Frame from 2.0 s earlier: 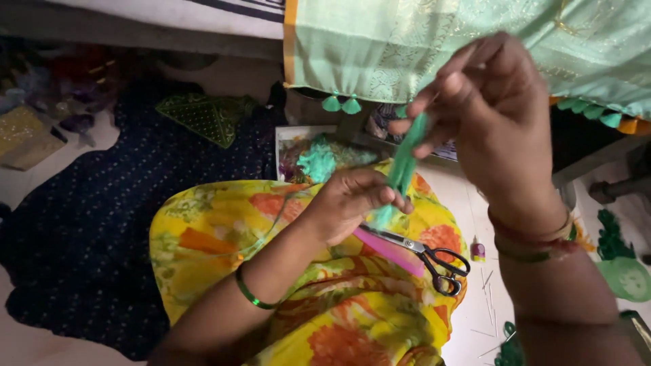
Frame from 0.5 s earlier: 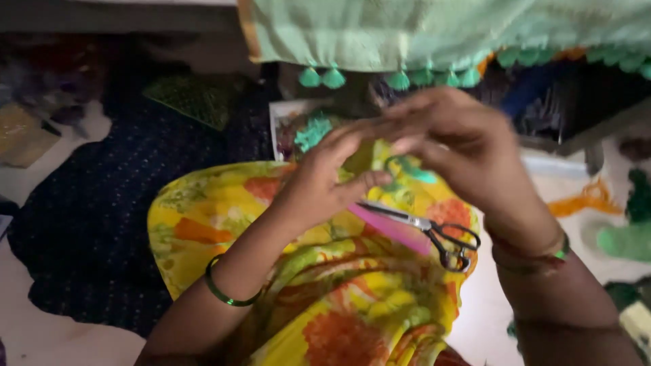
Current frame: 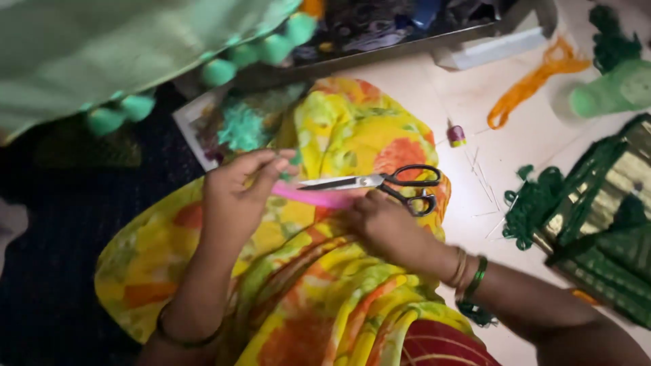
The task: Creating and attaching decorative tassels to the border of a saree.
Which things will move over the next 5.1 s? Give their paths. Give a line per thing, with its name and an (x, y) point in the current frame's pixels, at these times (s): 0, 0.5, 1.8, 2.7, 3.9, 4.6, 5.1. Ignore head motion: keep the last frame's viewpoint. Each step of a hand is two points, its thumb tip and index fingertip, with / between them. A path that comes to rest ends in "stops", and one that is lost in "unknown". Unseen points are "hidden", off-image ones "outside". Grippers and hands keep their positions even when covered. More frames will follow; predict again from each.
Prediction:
mint green thread bundle: (293, 163) (477, 102) (400, 138) (381, 135) (253, 186) (175, 200) (168, 201)
pink plastic comb: (320, 198) hidden (467, 117) (446, 106) outside stops
mint green saree with orange border: (122, 46) (122, 46) (122, 46) (122, 46) outside (119, 3) (119, 4)
left hand: (283, 162)/(290, 152) (472, 91)/(474, 87) (375, 158)/(377, 158) (355, 160)/(356, 158) (147, 170)/(135, 154) (92, 195)/(96, 177) (89, 197)/(92, 177)
right hand: (346, 232)/(339, 218) (332, 223)/(333, 205) (467, 153)/(474, 137) (464, 144)/(467, 130) (237, 156)/(234, 152) (180, 161)/(167, 162) (175, 163)/(165, 165)

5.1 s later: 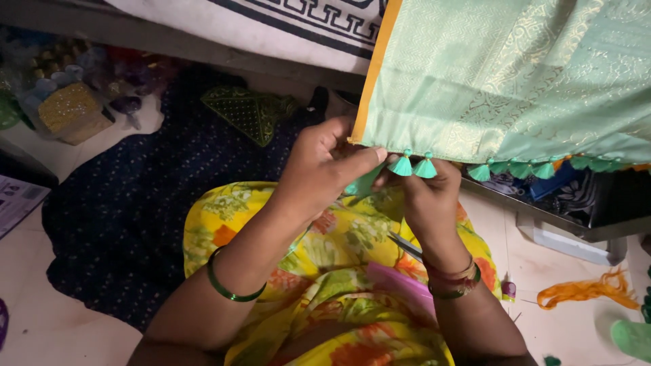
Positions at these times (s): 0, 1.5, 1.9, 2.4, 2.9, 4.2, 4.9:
mint green thread bundle: (366, 183) (363, 175) (374, 173) (377, 174) (378, 181) (374, 183) (370, 183)
mint green saree with orange border: (509, 81) (511, 69) (522, 68) (520, 75) (519, 74) (503, 77) (501, 79)
left hand: (379, 152)/(384, 142) (374, 136)/(384, 141) (381, 138)/(390, 151) (382, 138)/(393, 143) (384, 136)/(404, 158) (384, 152)/(385, 145) (382, 155)/(383, 150)
right hand: (397, 165)/(390, 161) (410, 136)/(417, 133) (422, 135)/(429, 137) (441, 118)/(449, 120) (429, 159)/(448, 159) (402, 164)/(396, 166) (399, 165)/(392, 160)

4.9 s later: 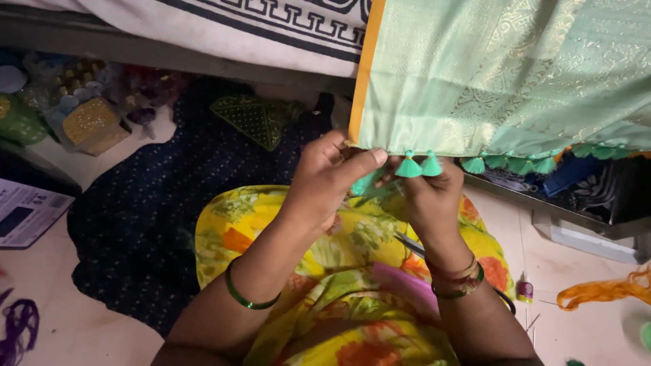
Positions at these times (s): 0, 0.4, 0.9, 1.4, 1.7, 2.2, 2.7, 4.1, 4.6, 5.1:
mint green thread bundle: (370, 183) (364, 189) (369, 178) (382, 178) (375, 178) (432, 116) (391, 185) (375, 170) stops
pink plastic comb: (409, 289) (409, 289) (409, 289) (409, 289) (409, 289) (409, 289) (409, 289) (409, 289) (412, 270) (485, 253)
mint green saree with orange border: (506, 75) (511, 74) (523, 65) (535, 68) (529, 71) (509, 75) (519, 74) (486, 124) (496, 113) (524, 100)
long sewing needle: hidden (391, 137) (405, 135) (421, 131) (419, 129) (550, 65) hidden hidden hidden hidden
left hand: (380, 155)/(381, 150) (373, 147)/(381, 171) (377, 143)/(386, 154) (381, 143)/(397, 142) (382, 137)/(398, 144) (380, 158)/(385, 159) (370, 162)/(374, 156) (392, 138)/(393, 130) (391, 137)/(393, 140) (392, 146)/(386, 154)
right hand: (400, 165)/(393, 160) (388, 170)/(386, 160) (409, 148)/(413, 143) (443, 117)/(446, 122) (435, 117)/(448, 118) (554, 57)/(577, 61) (464, 199)/(459, 194) (410, 201)/(414, 183) (435, 276)/(422, 257) (429, 207)/(418, 192)

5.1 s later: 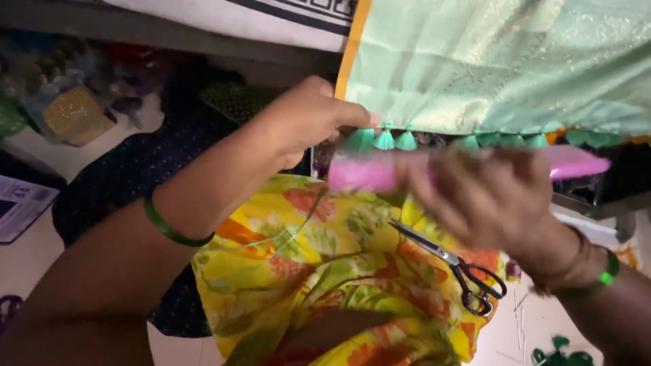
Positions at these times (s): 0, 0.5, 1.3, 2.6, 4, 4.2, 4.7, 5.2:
pink plastic comb: (458, 168) (441, 168) (439, 159) (355, 191) stops
mint green saree with orange border: (498, 65) (510, 57) (490, 76) (498, 38) (493, 35) (491, 34) (497, 32) (530, 27)
left hand: (373, 120)/(368, 130) (371, 121)/(369, 129) (372, 122)/(363, 129) (374, 110)/(361, 128) (352, 136)/(363, 138) (346, 127)/(348, 124) (351, 134)/(355, 130) (363, 127)/(367, 131)
right hand: (412, 176)/(399, 158) (415, 170)/(398, 150) (428, 164)/(400, 143) (373, 163)/(356, 170) (368, 162)/(354, 160) (381, 115)/(364, 118) (367, 112)/(357, 104) (368, 122)/(364, 121)

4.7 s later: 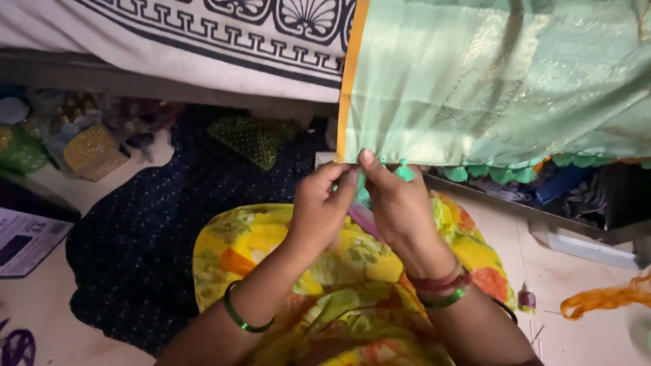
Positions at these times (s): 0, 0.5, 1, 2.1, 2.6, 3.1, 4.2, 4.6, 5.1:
mint green thread bundle: (361, 185) (356, 187) (356, 188) (370, 201) (364, 173) (365, 190) hidden hidden (371, 167)
mint green saree with orange border: (496, 81) (529, 75) (539, 80) (532, 90) (470, 97) (470, 99) (492, 85) (499, 96) (500, 91)
left hand: (358, 172)/(362, 168) (369, 165)/(374, 168) (367, 164)/(371, 166) (375, 174)/(380, 177) (357, 158)/(366, 160) (367, 167)/(379, 171) (364, 173)/(371, 164) (357, 172)/(357, 160) (362, 175)/(364, 166)
right hand: (373, 153)/(363, 144) (374, 160)/(370, 160) (371, 178)/(365, 185) (393, 216)/(386, 207) (549, 236)/(537, 227) (372, 227)/(367, 188) (348, 162)/(336, 156) (354, 141)/(347, 133) (394, 191)/(386, 178)

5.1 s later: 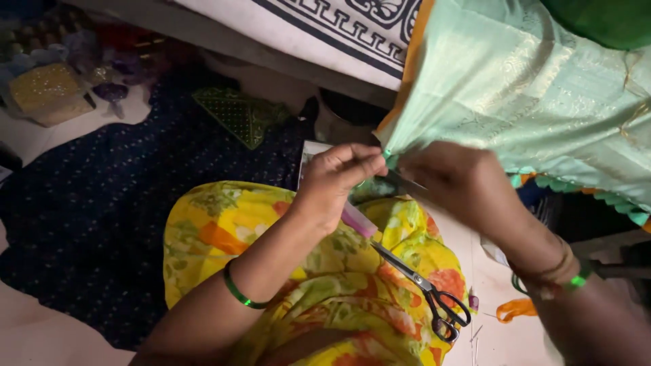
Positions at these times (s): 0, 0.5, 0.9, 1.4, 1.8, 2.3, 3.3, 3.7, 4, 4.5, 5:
mint green thread bundle: (384, 157) (385, 163) (385, 167) (377, 165) (370, 164) (390, 149) (361, 174) hidden hidden hidden (354, 181)
mint green saree with orange border: (524, 102) (556, 112) (539, 104) (548, 103) (534, 98) (525, 101) (526, 103) (516, 102) (520, 102) (517, 104) (517, 107)
left hand: (375, 163)/(377, 155) (377, 162)/(383, 154) (374, 165)/(375, 161) (370, 159)/(367, 158) (384, 164)/(383, 157) (366, 136)/(364, 150) (383, 169)/(388, 159) (375, 162)/(374, 162) (374, 164)/(375, 159) (376, 169)/(372, 169) (374, 176)/(375, 173)
right hand: (410, 182)/(405, 168) (393, 140)/(389, 134) (415, 176)/(414, 162) (386, 141)/(381, 136) (403, 158)/(402, 155) (395, 152)/(393, 159) (414, 172)/(404, 162) (396, 177)/(386, 152) (397, 166)/(399, 153) (398, 168)/(403, 147) (410, 159)/(420, 137)

